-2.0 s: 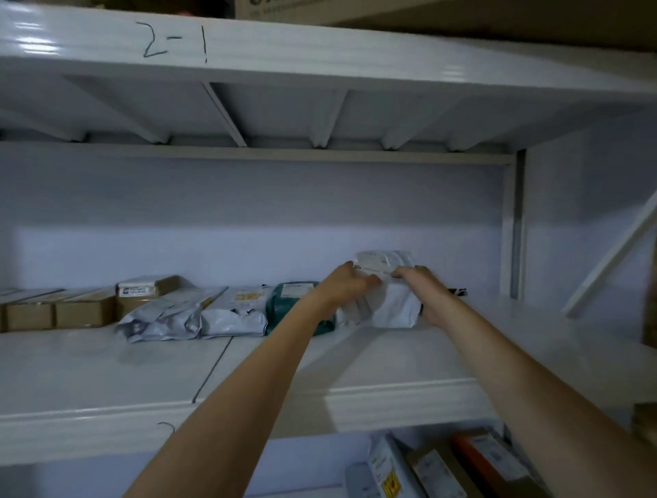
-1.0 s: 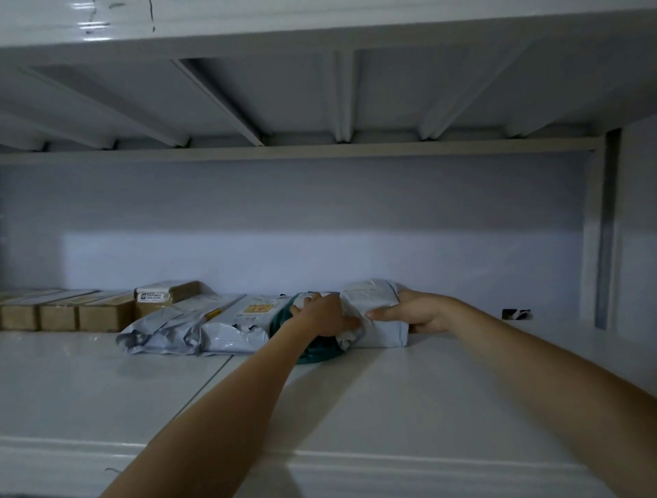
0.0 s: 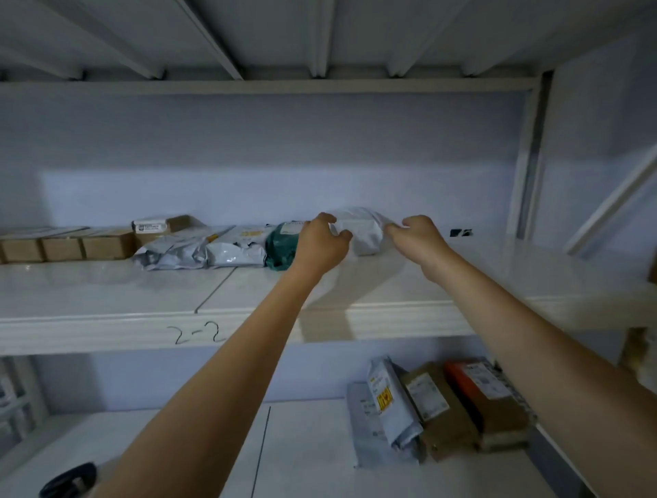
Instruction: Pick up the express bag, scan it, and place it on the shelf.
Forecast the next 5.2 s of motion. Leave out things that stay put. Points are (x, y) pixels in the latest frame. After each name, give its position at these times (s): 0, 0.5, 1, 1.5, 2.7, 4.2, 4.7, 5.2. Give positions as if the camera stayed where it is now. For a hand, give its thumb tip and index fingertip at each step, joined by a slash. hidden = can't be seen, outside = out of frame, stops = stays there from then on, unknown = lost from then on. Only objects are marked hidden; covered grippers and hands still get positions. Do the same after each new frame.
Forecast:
narrow gray express bag with yellow sticker: (392, 402) (392, 402) (392, 402) (391, 407) (340, 440) (163, 474) (187, 465) (180, 482)
black corded barcode scanner: (68, 483) (68, 483) (68, 483) (68, 483) (68, 483) outside outside (16, 479)
left hand: (346, 230)/(334, 219) (422, 384)/(451, 385) (375, 415)/(380, 414) (368, 409)/(371, 419) (346, 414)/(345, 420) outside outside (14, 479)/(15, 482)
right hand: (387, 224)/(391, 232) (460, 352)/(450, 356) (433, 405)/(422, 410) (408, 396)/(409, 400) (356, 425)/(349, 416) (105, 469)/(115, 461) (106, 467)/(121, 465) (63, 497)/(93, 476)

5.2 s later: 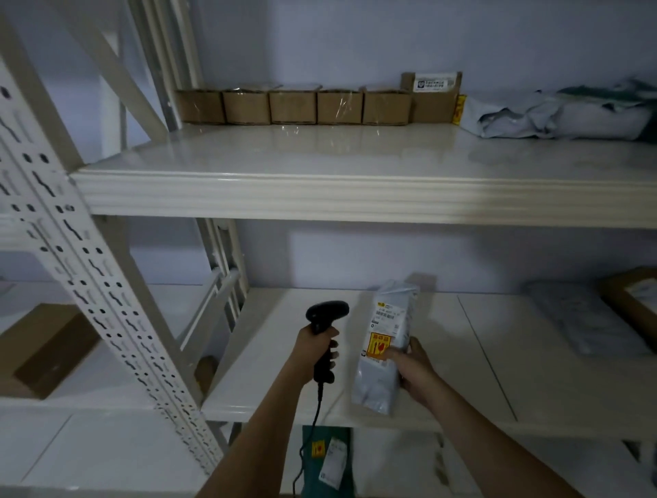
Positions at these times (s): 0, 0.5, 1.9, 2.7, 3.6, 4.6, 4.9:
narrow gray express bag with yellow sticker: (385, 347) (387, 325) (381, 326) (378, 325) (385, 341) (462, 320) (535, 334)
black corded barcode scanner: (323, 336) (347, 311) (340, 315) (337, 312) (316, 358) (323, 362) (323, 362)
left hand: (338, 336)/(337, 338) (357, 309)/(356, 313) (351, 315)/(351, 313) (347, 312)/(347, 313) (324, 361)/(317, 368) (446, 319)/(462, 309) (516, 328)/(540, 320)
right hand: (379, 353)/(386, 339) (375, 336)/(379, 318) (375, 337)/(378, 322) (373, 337)/(374, 320) (384, 343)/(386, 340) (473, 303)/(454, 307) (552, 311)/(519, 313)

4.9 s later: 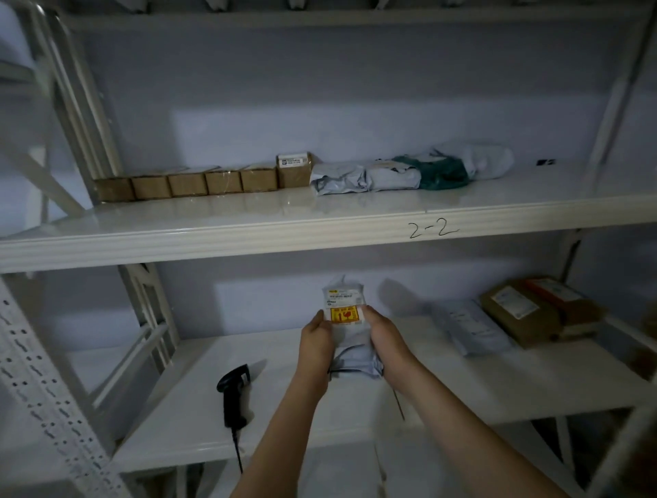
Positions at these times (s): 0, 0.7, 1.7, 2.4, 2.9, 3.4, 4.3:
narrow gray express bag with yellow sticker: (350, 327) (543, 295) (630, 149) (572, 170) (526, 163) (517, 162) (529, 167)
left hand: (331, 322)/(347, 314) (533, 273)/(565, 251) (641, 137)/(633, 132) (584, 175)/(556, 163) (531, 166)/(505, 165) (517, 164)/(492, 163) (602, 221)/(624, 222)
right hand: (361, 308)/(346, 314) (573, 261)/(529, 263) (655, 117)/(616, 142) (581, 177)/(578, 171) (535, 176)/(525, 171) (521, 171)/(514, 164) (626, 201)/(624, 207)

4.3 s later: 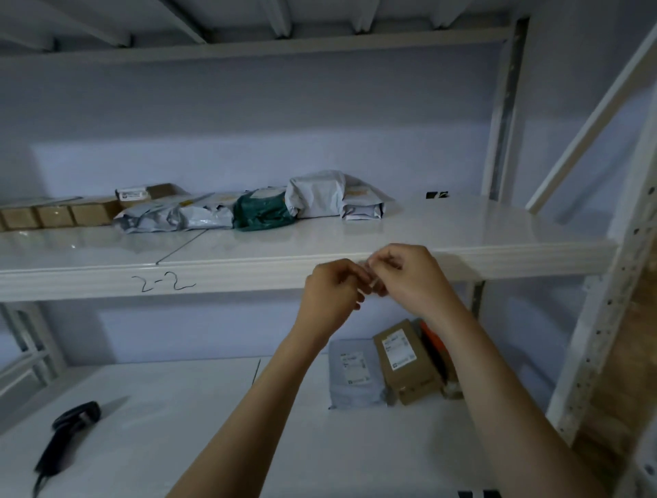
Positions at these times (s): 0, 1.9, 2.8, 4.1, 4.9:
flat gray express bag with white label: (355, 373) (344, 387) (280, 386) (142, 388) (128, 402)
black corded barcode scanner: (66, 433) (66, 433) (66, 433) (76, 442) (63, 406)
left hand: (346, 283)/(368, 286) (321, 377)/(317, 384) (251, 395)/(256, 393) (69, 433)/(55, 443) (46, 400)/(46, 403)
right hand: (372, 261)/(365, 268) (353, 382)/(359, 389) (284, 384)/(284, 373) (130, 387)/(147, 375) (99, 403)/(125, 391)

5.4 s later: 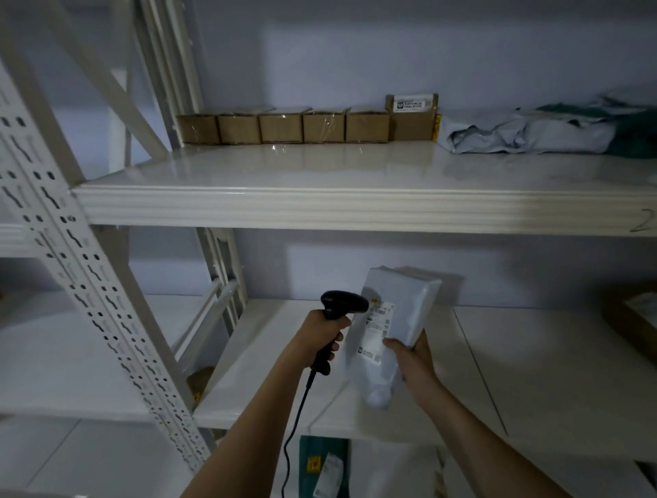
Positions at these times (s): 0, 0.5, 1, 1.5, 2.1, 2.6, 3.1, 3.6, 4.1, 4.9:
flat gray express bag with white label: (388, 334) (391, 328) (394, 333) (418, 351) (420, 339) (491, 333) outside outside outside outside
black corded barcode scanner: (334, 324) (340, 325) (329, 338) (336, 371) (328, 359) stops
left hand: (348, 323)/(347, 327) (353, 324)/(356, 329) (342, 344)/(338, 341) (347, 366)/(335, 372) (396, 324)/(391, 331) (471, 328)/(469, 326) outside outside outside outside
right hand: (384, 340)/(400, 325) (385, 337)/(402, 319) (394, 338)/(407, 322) (428, 352)/(429, 341) (444, 333)/(434, 326) (537, 326)/(522, 322) outside unknown

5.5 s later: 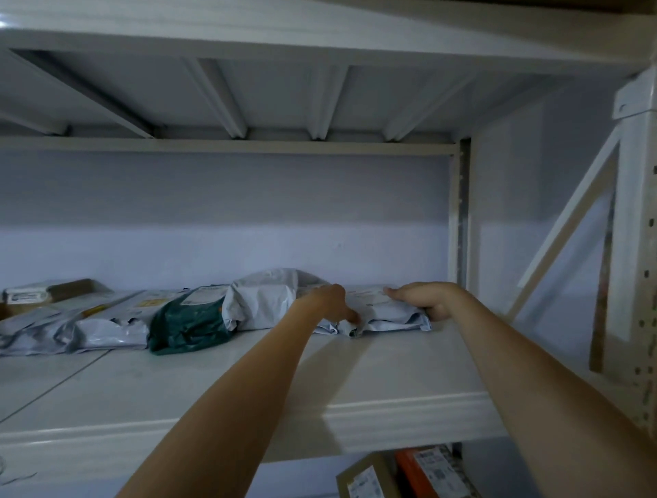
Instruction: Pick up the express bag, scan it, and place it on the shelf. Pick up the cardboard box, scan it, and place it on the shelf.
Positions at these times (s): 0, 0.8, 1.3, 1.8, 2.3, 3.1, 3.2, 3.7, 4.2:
flat gray express bag with white label: (385, 310) (373, 304) (375, 311) stops
brown cardboard box with white label: (368, 480) (368, 480) (368, 480) (368, 480) (368, 480) outside outside outside outside
cardboard box with orange stripe: (436, 473) (436, 473) (436, 473) (436, 473) (436, 473) (436, 473) (436, 473) outside outside
left hand: (358, 318)/(340, 308) (348, 310)/(329, 299) (347, 296)/(351, 287) outside outside outside outside (377, 472)/(385, 477) outside
right hand: (379, 287)/(388, 306) (374, 278)/(395, 281) (389, 266)/(391, 260) (391, 437)/(364, 443) outside outside outside (453, 491)/(466, 484) outside

